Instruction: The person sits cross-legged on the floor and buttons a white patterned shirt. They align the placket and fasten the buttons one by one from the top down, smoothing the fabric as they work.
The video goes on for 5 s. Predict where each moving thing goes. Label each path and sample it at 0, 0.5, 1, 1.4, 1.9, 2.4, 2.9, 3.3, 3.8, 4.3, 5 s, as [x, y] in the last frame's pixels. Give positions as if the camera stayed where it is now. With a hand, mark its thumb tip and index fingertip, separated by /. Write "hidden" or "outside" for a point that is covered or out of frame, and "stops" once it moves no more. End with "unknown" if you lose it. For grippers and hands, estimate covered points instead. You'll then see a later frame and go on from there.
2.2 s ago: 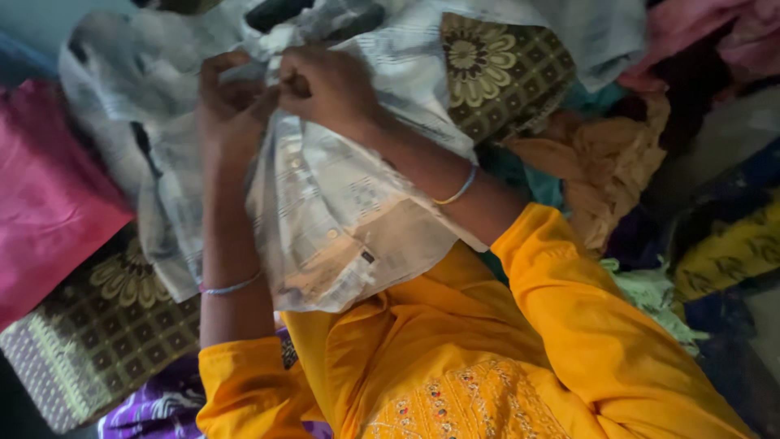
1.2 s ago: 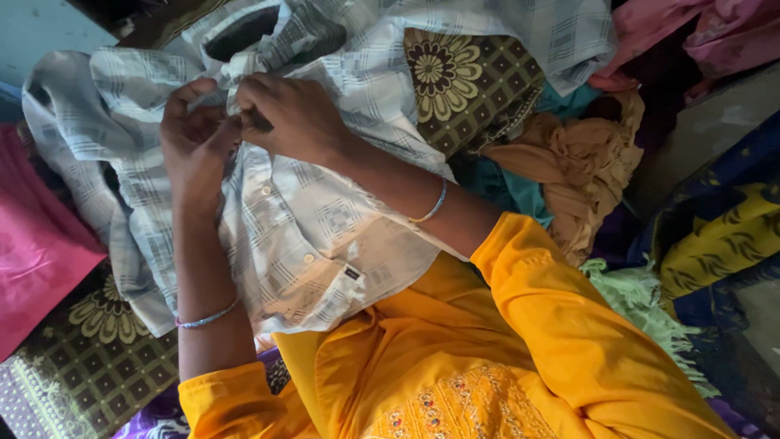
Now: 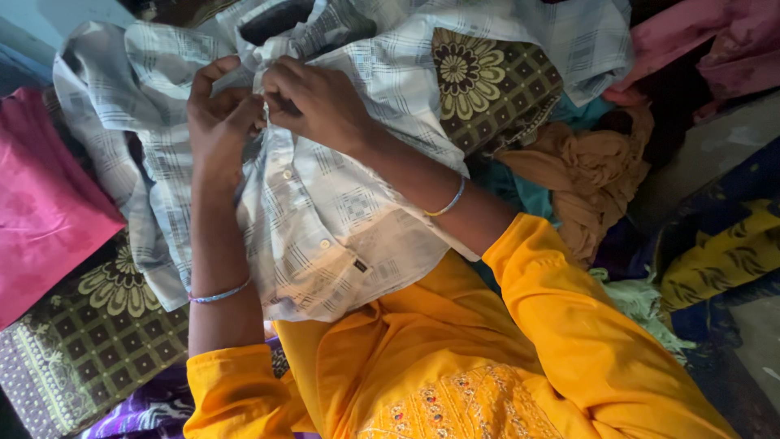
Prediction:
left hand: [255, 101]/[234, 64] [256, 104]/[222, 65] [259, 99]/[223, 59] [265, 100]/[232, 59] [263, 97]/[225, 60] [270, 101]/[238, 59] [292, 126]/[259, 81] [309, 199]/[302, 159] [282, 159]/[278, 152] [283, 168]/[281, 161] [256, 101]/[263, 105]
right hand: [270, 110]/[277, 91] [258, 98]/[273, 89] [259, 94]/[281, 90] [269, 100]/[280, 85] [276, 98]/[277, 79] [278, 99]/[277, 73] [284, 93]/[281, 83] [285, 94]/[282, 85] [283, 92]/[281, 81] [283, 93]/[284, 84] [279, 96]/[282, 77]

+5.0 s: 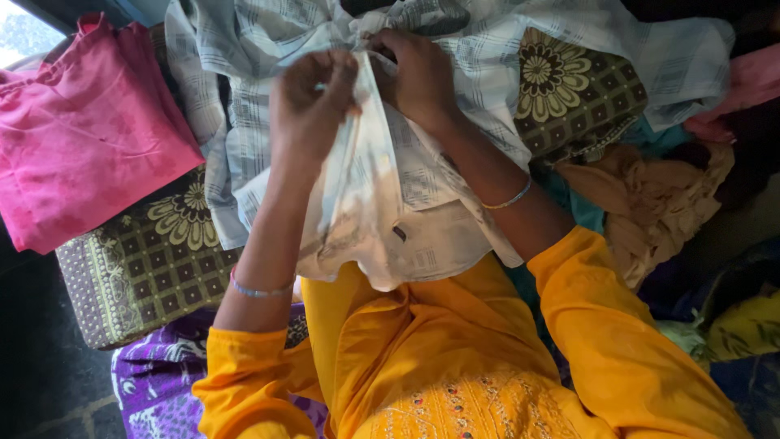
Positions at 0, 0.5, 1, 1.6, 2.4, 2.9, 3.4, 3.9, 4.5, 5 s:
left hand: [351, 64]/[353, 69] [331, 38]/[335, 35] [330, 40]/[334, 37] [331, 41]/[336, 38] [313, 33]/[317, 30] [337, 42]/[339, 39] [340, 41]/[340, 39] [333, 42]/[336, 37] [331, 40]/[334, 42] [333, 49]/[336, 43]
right hand: [366, 64]/[373, 46] [368, 65]/[373, 52] [401, 94]/[414, 88] [442, 105]/[444, 101] [339, 43]/[338, 45] [352, 31]/[352, 27] [352, 36]/[352, 35] [350, 44]/[350, 42] [360, 34]/[350, 37] [345, 53]/[345, 49]

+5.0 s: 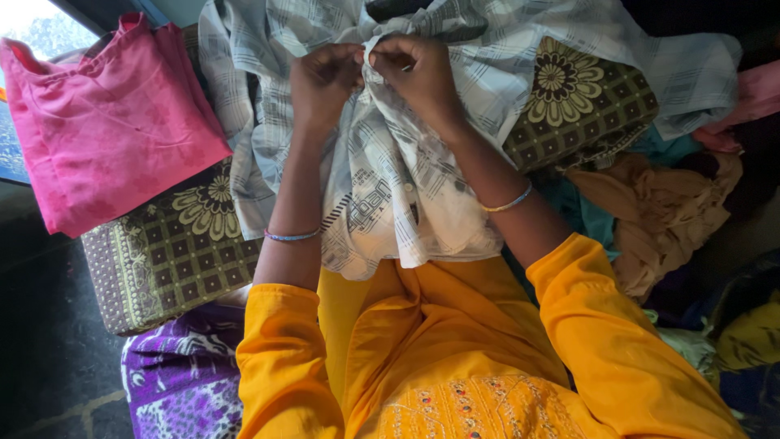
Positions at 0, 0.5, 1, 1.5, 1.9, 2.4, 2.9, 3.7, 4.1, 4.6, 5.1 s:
right hand: [371, 61]/[371, 57] [367, 62]/[376, 60] [369, 67]/[372, 57] [374, 71]/[373, 58] [370, 76]/[375, 58] [364, 79]/[372, 63] [371, 71]/[377, 59] [371, 73]/[378, 64] [368, 78]/[378, 65] [370, 75]/[379, 66] [370, 79]/[384, 68]

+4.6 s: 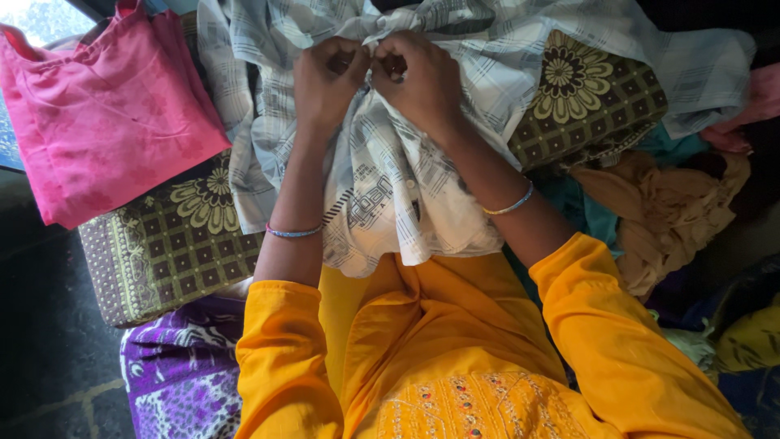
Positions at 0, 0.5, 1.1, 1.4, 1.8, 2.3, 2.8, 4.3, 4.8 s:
left hand: [363, 51]/[359, 51] [373, 54]/[364, 54] [367, 57]/[362, 60] [366, 55]/[362, 56] [367, 55]/[364, 55] [367, 57]/[364, 56] [368, 57]/[365, 51] [377, 71]/[370, 56] [374, 67]/[369, 55]

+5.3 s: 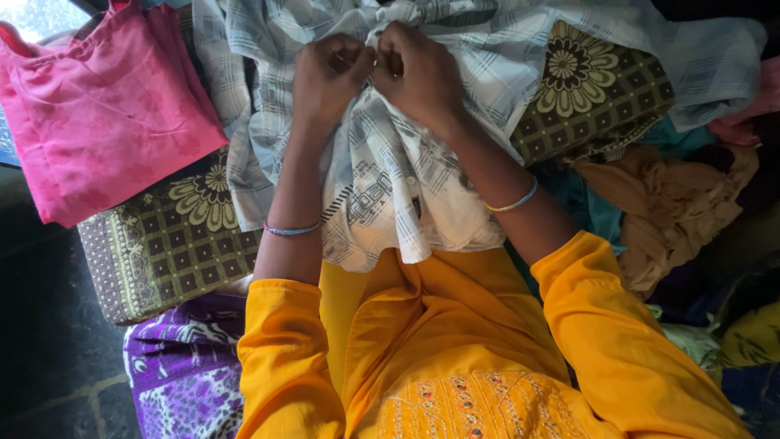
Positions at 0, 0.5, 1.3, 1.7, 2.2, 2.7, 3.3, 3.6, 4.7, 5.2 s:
right hand: [375, 66]/[389, 55] [371, 74]/[385, 55] [374, 68]/[387, 55] [373, 73]/[381, 55] [379, 53]/[390, 42] [379, 62]/[388, 48] [377, 64]/[387, 43] [376, 60]/[384, 42] [383, 37]/[387, 36] [370, 61]/[386, 63]

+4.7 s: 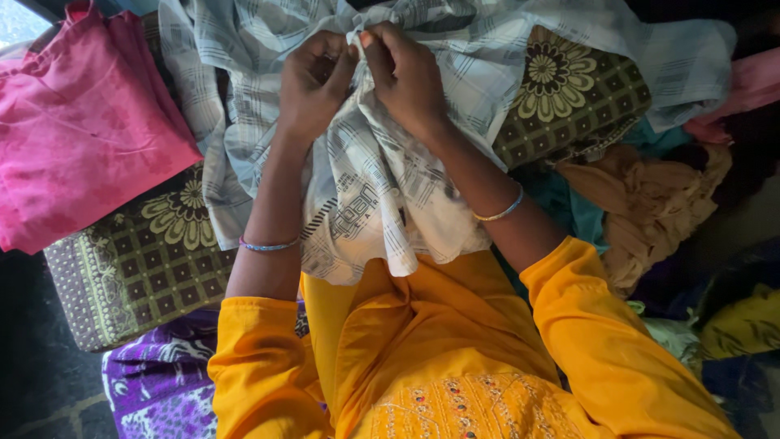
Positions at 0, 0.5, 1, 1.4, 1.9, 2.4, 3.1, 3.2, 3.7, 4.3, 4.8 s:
white patterned shirt: [368, 128] [367, 130] [373, 128] [373, 132] [380, 134] [385, 128] [375, 125] stops
left hand: [353, 51]/[355, 54] [342, 45]/[344, 47] [362, 60]/[359, 59] [350, 43]/[344, 44] [376, 136]/[372, 128] [375, 136]/[368, 122] [372, 89]/[371, 85] [358, 70]/[359, 63] [361, 90]/[346, 84] [368, 36]/[363, 38] [372, 46]/[368, 50]
right hand: [362, 40]/[365, 39] [349, 64]/[365, 66] [452, 123]/[455, 109] [472, 198]/[475, 176] [400, 126]/[411, 96] [415, 116]/[426, 108] [394, 32]/[393, 41] [383, 22]/[388, 32] [358, 66]/[377, 67] [379, 36]/[395, 41] [380, 35]/[392, 45]

